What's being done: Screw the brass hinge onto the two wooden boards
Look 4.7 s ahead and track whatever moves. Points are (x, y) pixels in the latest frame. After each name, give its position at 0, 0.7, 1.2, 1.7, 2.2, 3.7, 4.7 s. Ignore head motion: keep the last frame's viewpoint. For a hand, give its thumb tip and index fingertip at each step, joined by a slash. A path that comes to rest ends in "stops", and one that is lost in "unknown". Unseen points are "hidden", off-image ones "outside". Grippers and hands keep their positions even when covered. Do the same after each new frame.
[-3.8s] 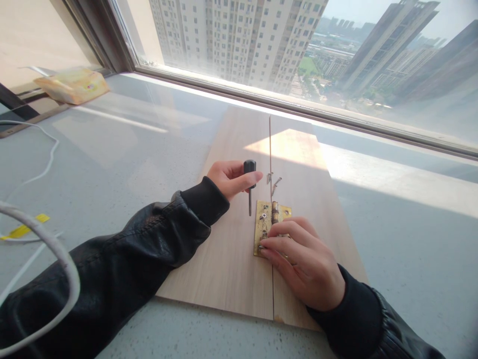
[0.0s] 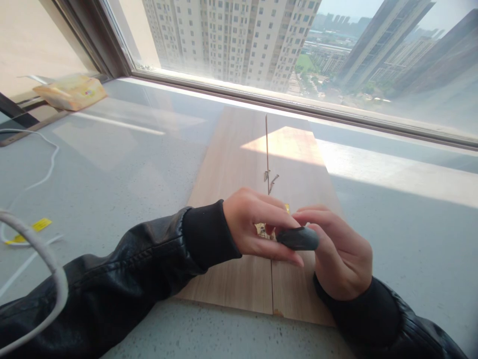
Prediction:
black-handled screwdriver: (296, 238) (291, 236) (297, 240) (293, 233) (293, 227) (296, 239) (292, 233)
left hand: (307, 270)/(300, 243) (293, 270)/(293, 230) (292, 263)/(299, 246) (292, 253)/(295, 237) (298, 257)/(288, 231) (296, 258)/(299, 243) (302, 261)/(289, 237)
right hand: (311, 229)/(296, 220) (283, 246)/(312, 243) (300, 257)/(291, 248) (296, 251)/(289, 233) (280, 240)/(323, 240) (295, 256)/(295, 237) (291, 243)/(313, 243)

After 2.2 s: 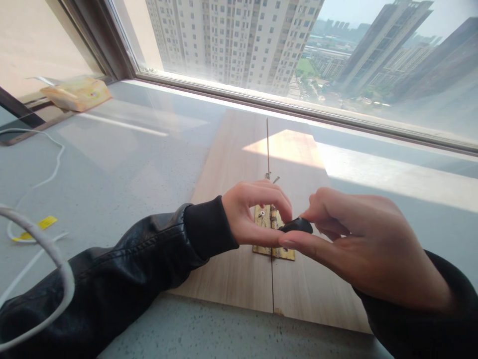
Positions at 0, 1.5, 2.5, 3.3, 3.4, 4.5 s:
black-handled screwdriver: (295, 227) (297, 239) (294, 233) (294, 241) stops
left hand: (299, 256)/(290, 231) (298, 257)/(300, 243) (303, 260)/(290, 237) (299, 260)/(299, 248) stops
right hand: (283, 239)/(323, 240) (296, 254)/(297, 237) (293, 242)/(314, 243) (298, 254)/(292, 239) (300, 255)/(297, 244) (299, 255)/(289, 241)

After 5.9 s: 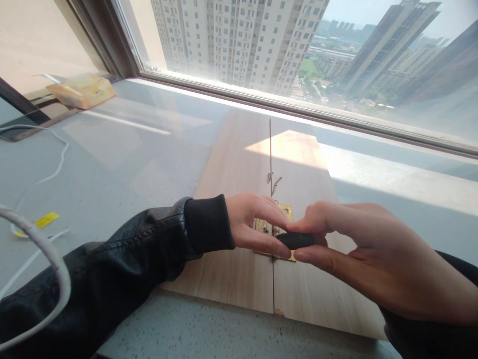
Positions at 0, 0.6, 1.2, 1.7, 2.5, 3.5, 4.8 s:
left hand: (291, 264)/(300, 250) (292, 256)/(297, 249) (297, 265)/(285, 240) (294, 270)/(292, 235) (292, 258)/(284, 245) (296, 261)/(284, 236) (292, 272)/(293, 246)
right hand: (297, 253)/(296, 244) (301, 255)/(285, 240) (277, 249)/(308, 243) (286, 249)/(299, 240) (284, 240)/(303, 234) (279, 233)/(315, 246) (287, 249)/(296, 236)

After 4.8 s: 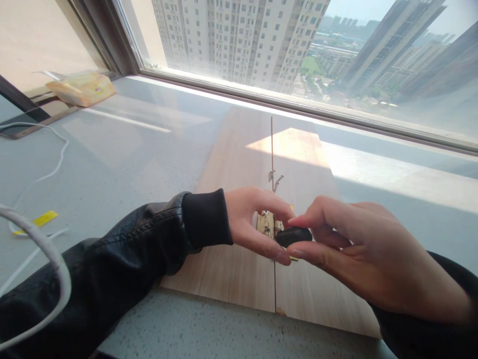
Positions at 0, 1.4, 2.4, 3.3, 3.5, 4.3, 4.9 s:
black-handled screwdriver: (292, 236) (291, 241) (293, 239) (289, 233) (299, 228) (295, 246) (294, 237)
left hand: (294, 271)/(295, 244) (288, 262)/(293, 250) (299, 267)/(295, 254) (300, 259)/(280, 232) (298, 249)/(279, 235) (288, 258)/(293, 249) (297, 260)/(289, 240)
right hand: (289, 247)/(299, 234) (293, 252)/(291, 243) (298, 250)/(291, 241) (283, 234)/(308, 233) (280, 226)/(322, 238) (303, 258)/(317, 258) (288, 248)/(321, 251)

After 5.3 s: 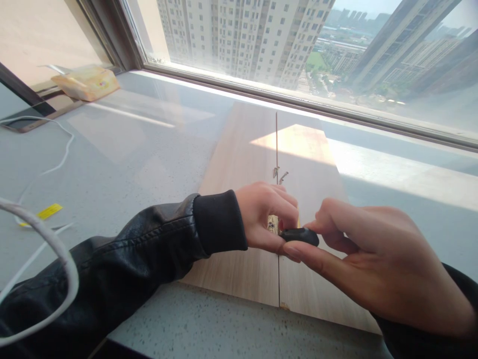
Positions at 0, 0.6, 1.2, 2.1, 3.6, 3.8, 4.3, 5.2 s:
black-handled screwdriver: (298, 236) (304, 233) (296, 226) (264, 174) (260, 172) (261, 171) (271, 187) (288, 182)
small metal screw: (285, 175) (285, 175) (285, 175) hidden (303, 205) (303, 205) (306, 199) hidden
left hand: (303, 261)/(284, 244) (303, 252)/(282, 240) (299, 253)/(287, 239) (282, 193)/(267, 196) (274, 177)/(255, 185) (278, 181)/(263, 187) (286, 200)/(272, 198) (292, 200)/(292, 200)
right hand: (289, 241)/(329, 251) (289, 232)/(333, 254) (282, 229)/(314, 239) (296, 188)/(282, 178) (310, 202)/(308, 204) (310, 201)/(308, 204) (314, 197)/(311, 199) (305, 184)/(281, 168)

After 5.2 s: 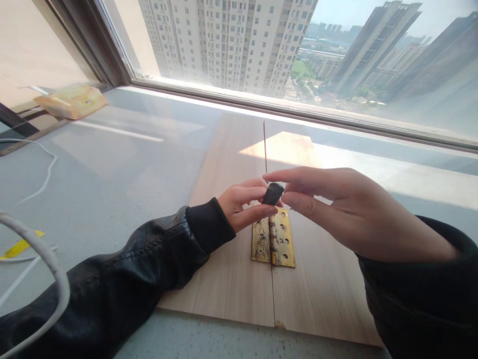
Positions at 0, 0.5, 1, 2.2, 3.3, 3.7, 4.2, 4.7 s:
left hand: (278, 212)/(279, 211) (282, 216)/(274, 193) (284, 212)/(287, 202) (284, 224)/(282, 208) (283, 219)/(274, 201) (284, 213)/(266, 208) (280, 218)/(283, 212) (288, 213)/(272, 202)
right hand: (286, 198)/(263, 182) (271, 199)/(291, 200) (279, 201)/(267, 191) (278, 204)/(272, 198) (271, 204)/(274, 194) (263, 200)/(294, 202) (275, 203)/(273, 197) (265, 199)/(287, 201)

